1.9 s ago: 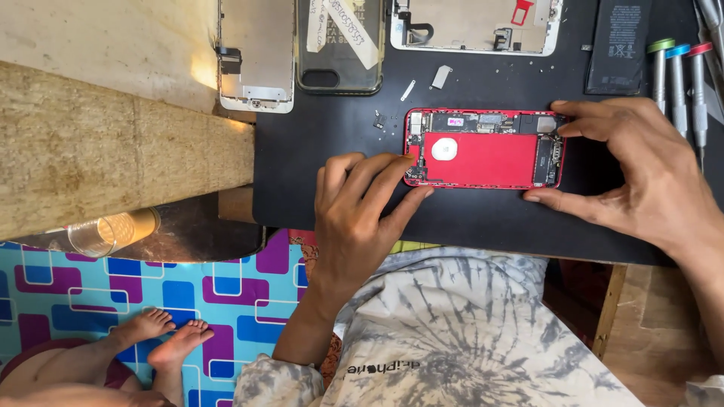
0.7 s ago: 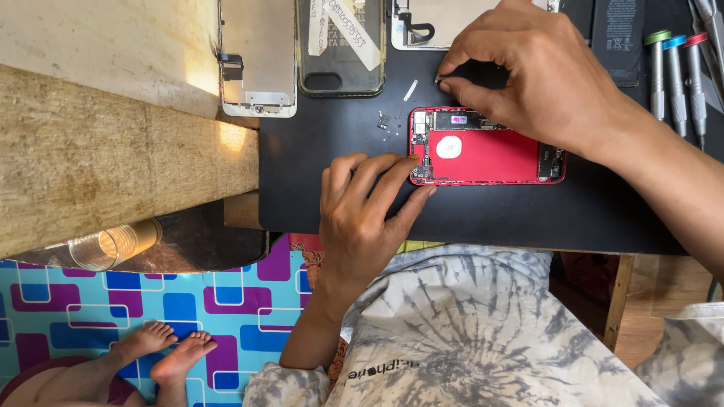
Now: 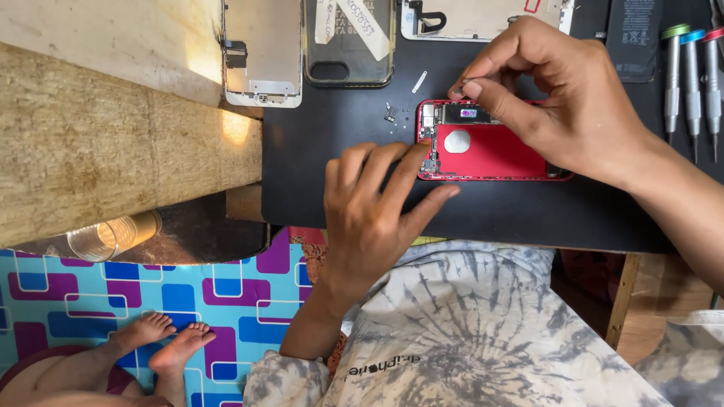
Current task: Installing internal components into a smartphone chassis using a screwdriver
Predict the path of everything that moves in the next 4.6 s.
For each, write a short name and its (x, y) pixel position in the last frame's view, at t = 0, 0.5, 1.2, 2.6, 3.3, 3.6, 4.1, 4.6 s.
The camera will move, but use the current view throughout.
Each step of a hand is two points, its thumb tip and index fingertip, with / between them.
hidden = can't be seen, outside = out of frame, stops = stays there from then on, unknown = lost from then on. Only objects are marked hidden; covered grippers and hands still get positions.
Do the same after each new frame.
small silver metal bracket: (464, 84) (444, 106) (429, 118) (432, 123) (453, 130) (458, 115) (467, 89) (475, 65)
red-capped precision screwdriver: (713, 88) (713, 88) (713, 88) (713, 88) (713, 88) (713, 88) (713, 85) (677, 83)
left hand: (455, 185)/(430, 144) (460, 175)/(425, 125) (463, 174)/(423, 125) (458, 167)/(431, 120) (443, 135)/(450, 124) (441, 113)/(453, 106) (455, 53)/(456, 61) (441, 91)/(439, 87)
right hand: (468, 92)/(478, 85) (458, 121)/(459, 111) (447, 138)/(437, 125) (442, 128)/(443, 109) (559, 103)/(565, 83) (707, 91)/outside (698, 99)/(714, 92) (660, 97)/(668, 60)

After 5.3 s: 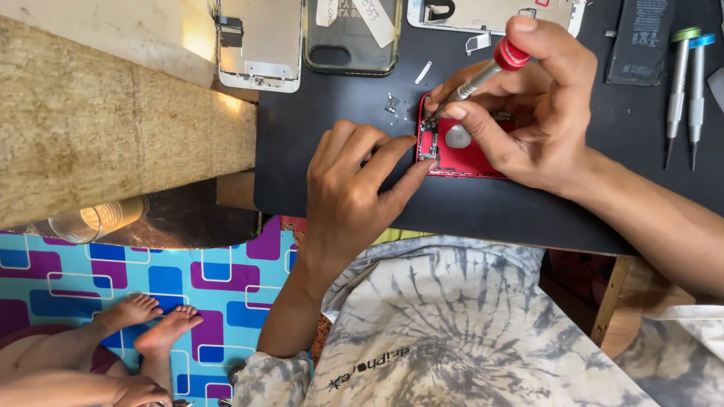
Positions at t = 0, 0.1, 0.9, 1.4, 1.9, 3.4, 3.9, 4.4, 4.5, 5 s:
red-capped precision screwdriver: (475, 83) (474, 81) (456, 105) (468, 86) (462, 97) (530, 32) hidden hidden hidden (717, 100)
left hand: (426, 157)/(412, 144) (427, 157)/(414, 144) (426, 156)/(415, 144) (426, 153)/(413, 133) (426, 143)/(419, 122) (428, 88)/(432, 85) (443, 64)/(453, 51) (463, 65)/(472, 46) (464, 67)/(474, 49) (454, 70)/(458, 65)
right hand: (449, 114)/(522, 34) (448, 114)/(516, 37) (440, 116)/(479, 57) (439, 115)/(495, 48) (432, 119)/(503, 46) (548, 7)/outside unknown

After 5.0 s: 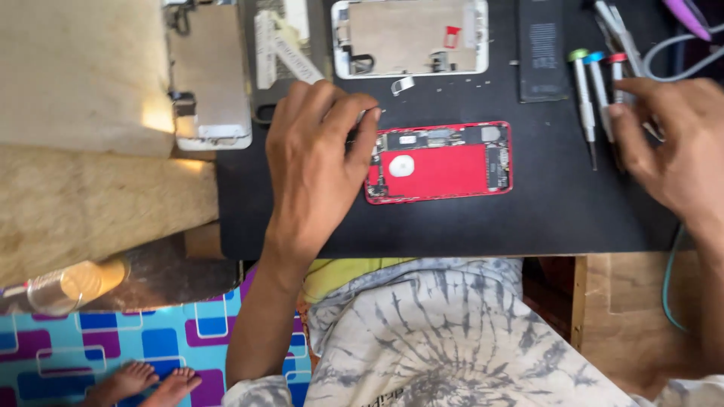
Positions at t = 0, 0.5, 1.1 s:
red-capped precision screwdriver: (619, 96) (598, 75) (598, 75)
left hand: (371, 111)/(372, 107) (337, 131)/(331, 120) (343, 133)/(337, 126)
right hand: (628, 100)/(627, 77) (421, 67)/(406, 60) (424, 79)/(383, 66)

